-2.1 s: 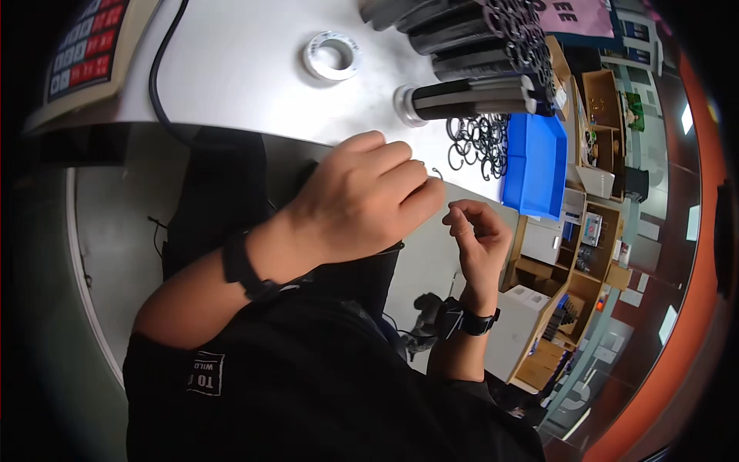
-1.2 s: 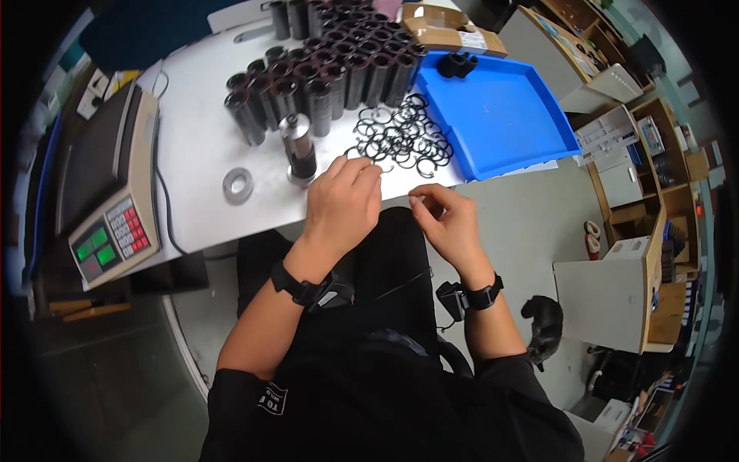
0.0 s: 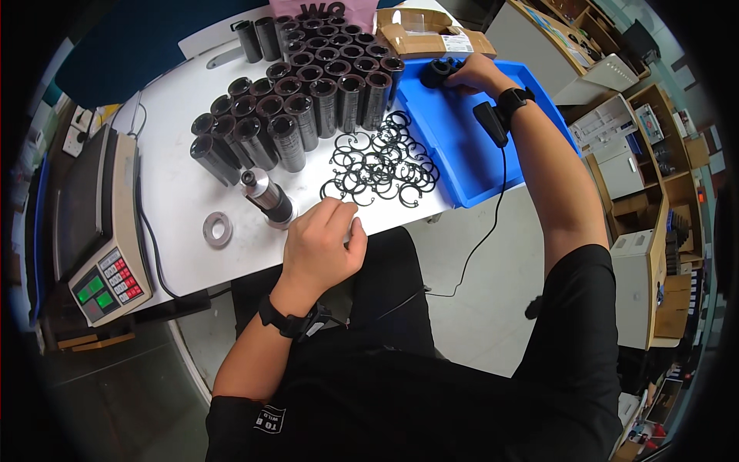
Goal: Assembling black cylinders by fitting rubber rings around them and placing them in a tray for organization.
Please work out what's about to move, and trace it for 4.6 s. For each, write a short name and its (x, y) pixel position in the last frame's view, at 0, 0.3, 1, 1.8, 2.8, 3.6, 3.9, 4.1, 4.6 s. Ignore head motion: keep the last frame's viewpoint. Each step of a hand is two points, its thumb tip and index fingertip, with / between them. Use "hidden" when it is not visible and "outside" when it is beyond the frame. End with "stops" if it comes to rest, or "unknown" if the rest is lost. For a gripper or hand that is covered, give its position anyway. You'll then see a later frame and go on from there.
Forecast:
stack of black retaining rings: (451, 70) (454, 70) (453, 69) (452, 68) (468, 145) (368, 294) (370, 301) (367, 311) (383, 336)
left hand: (354, 221)/(353, 212) (355, 222)/(353, 217) (358, 220)/(350, 225) (355, 222)/(350, 226) (368, 239)/(371, 224) (389, 273)/(383, 253) (387, 283)/(383, 262) (389, 293)/(387, 270) (396, 312)/(404, 295)
right hand: (445, 80)/(456, 80) (448, 78)/(458, 78) (451, 80)/(459, 78) (451, 79)/(459, 78) (464, 168)/(462, 155) (361, 301)/(365, 284) (364, 300)/(380, 290) (364, 304)/(379, 296) (360, 342)/(349, 302)

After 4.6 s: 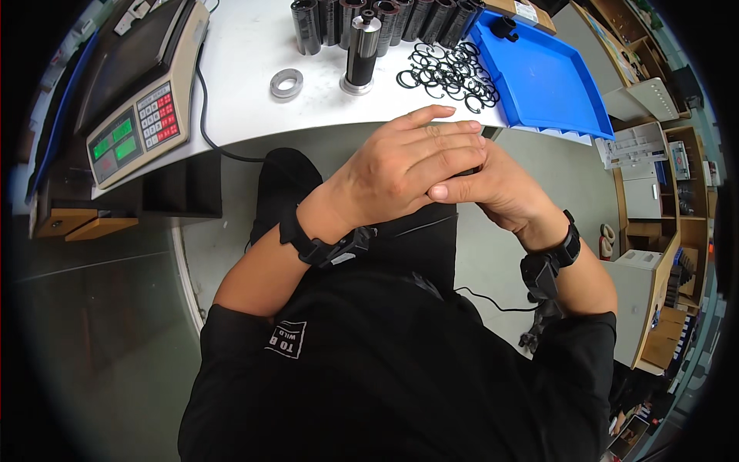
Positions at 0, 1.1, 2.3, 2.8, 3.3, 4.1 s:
stack of black retaining rings: (464, 172) (449, 210) hidden (449, 205) (432, 201) (401, 188)
left hand: (465, 175)/(482, 147) (427, 213)/(450, 176) (444, 224)/(465, 210) (421, 211)/(434, 172) (405, 206)/(417, 176) (409, 202)/(413, 157)
right hand: (429, 191)/(418, 159) (424, 237)/(420, 188) (411, 249)/(412, 219) (423, 234)/(423, 182) (409, 222)/(409, 173) (381, 216)/(379, 185)

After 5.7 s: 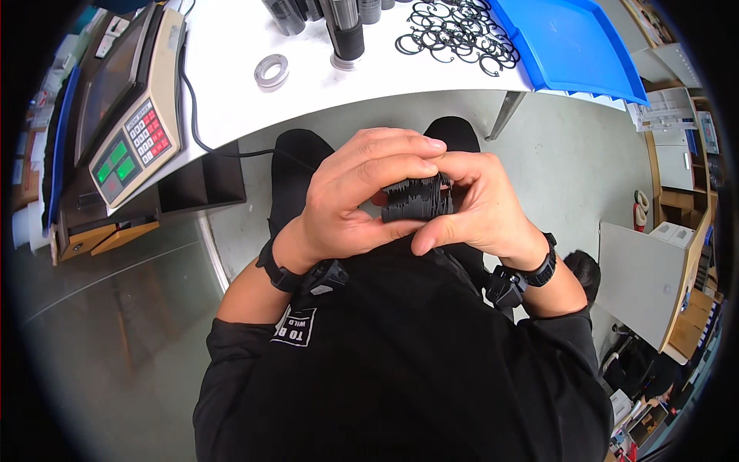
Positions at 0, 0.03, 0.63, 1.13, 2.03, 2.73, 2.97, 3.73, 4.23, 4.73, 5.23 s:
steel mandrel loaded with black rings: (344, 29) (344, 29) (344, 29) (344, 29) (344, 29) (344, 29) (344, 29) (344, 29) (344, 29) (353, 21) (363, 22)
stack of black retaining rings: (416, 199) (416, 199) (392, 185) (382, 139) (353, 132) (366, 149) (386, 167) (407, 185) (439, 142) (444, 97) outside
single black retaining ring: hidden hidden hidden (426, 126) (401, 65) stops
left hand: (430, 233)/(431, 163) (430, 232)/(431, 162) (421, 208)/(413, 147) (406, 154)/(391, 110) (372, 137)/(357, 97) (387, 159)/(376, 117) (400, 183)/(399, 140) (417, 197)/(419, 146) (370, 119)/(340, 59) (370, 29)/(344, 2) (378, 30)/(356, 11)
right hand: (409, 260)/(392, 184) (409, 261)/(392, 184) (405, 225)/(397, 162) (426, 135)/(404, 133) (428, 82)/(438, 55) (404, 154)/(401, 122) (395, 182)/(384, 147) (390, 219)/(381, 181) (410, 171)/(401, 125) (448, 98)/(409, 91) outside

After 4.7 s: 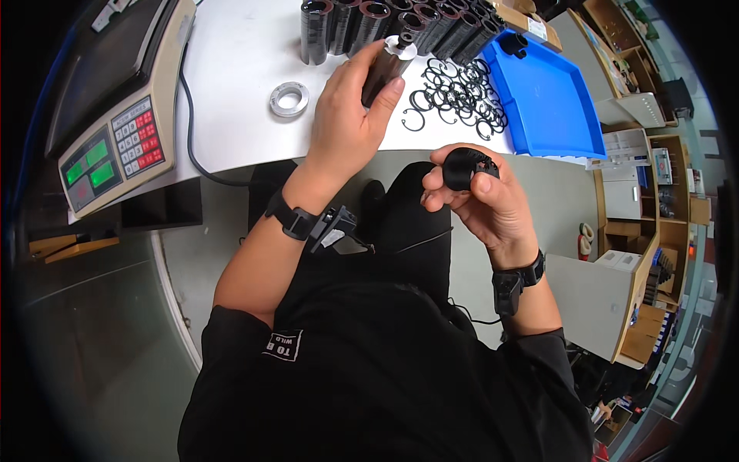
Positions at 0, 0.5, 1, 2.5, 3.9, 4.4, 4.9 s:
stack of black retaining rings: (469, 170) (469, 34) (432, 31) (435, 34) (430, 43) stops
left hand: (402, 84)/(380, 47) (407, 86)/(387, 59) (411, 86)/(392, 59) (412, 89)/(393, 59) unknown
right hand: (481, 178)/(430, 153) (450, 60)/(444, 12) (430, 64)/(421, 30) (436, 76)/(436, 48) (431, 77)/(402, 41) (436, 78)/(395, 43) (438, 79)/(412, 44)

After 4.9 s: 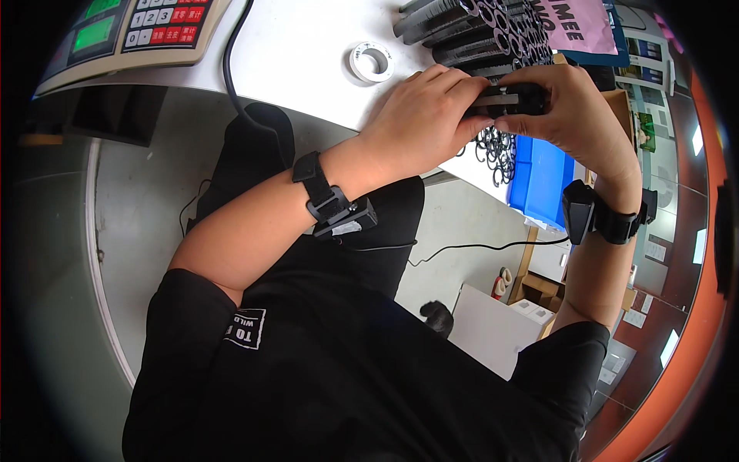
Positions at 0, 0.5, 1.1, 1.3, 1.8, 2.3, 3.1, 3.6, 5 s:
stack of black retaining rings: (523, 99) (521, 98) (516, 98) (518, 101) (528, 96) (522, 97) (513, 98) (511, 100) (509, 104)
left hand: (484, 122)/(482, 88) (481, 120)/(482, 86) (476, 120)/(481, 80) (477, 120)/(481, 81) (496, 114)/(523, 86) (521, 113)/(532, 105) unknown
right hand: (509, 128)/(502, 85) (501, 127)/(500, 85) (496, 138)/(500, 87) (491, 135)/(497, 83) (497, 134)/(501, 90) (520, 118)/(520, 85) (524, 122)/(513, 73) (522, 122)/(512, 72) (510, 117)/(514, 79)

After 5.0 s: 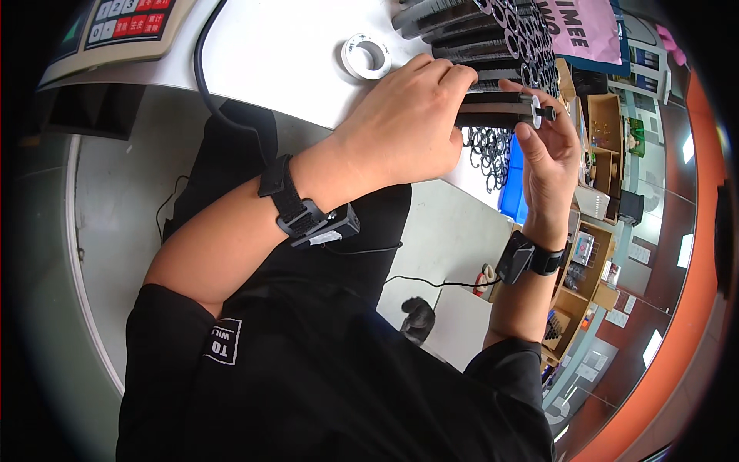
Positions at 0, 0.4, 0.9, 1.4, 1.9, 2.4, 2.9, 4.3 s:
steel mandrel loaded with black rings: (485, 110) (481, 111) (461, 93) (440, 68) hidden hidden hidden hidden
stack of black retaining rings: (512, 110) (514, 111) (484, 89) (453, 60) hidden hidden hidden hidden
left hand: (439, 113)/(467, 77) (430, 101)/(460, 73) (427, 105)/(439, 75) (427, 108)/(405, 80) unknown
right hand: (514, 126)/(520, 84) (503, 174)/(514, 141) (485, 245)/(486, 233) (462, 255)/(463, 245) (447, 249)/(448, 239) (443, 244)/(444, 236) (445, 242)/(443, 237) (444, 246)/(433, 249)

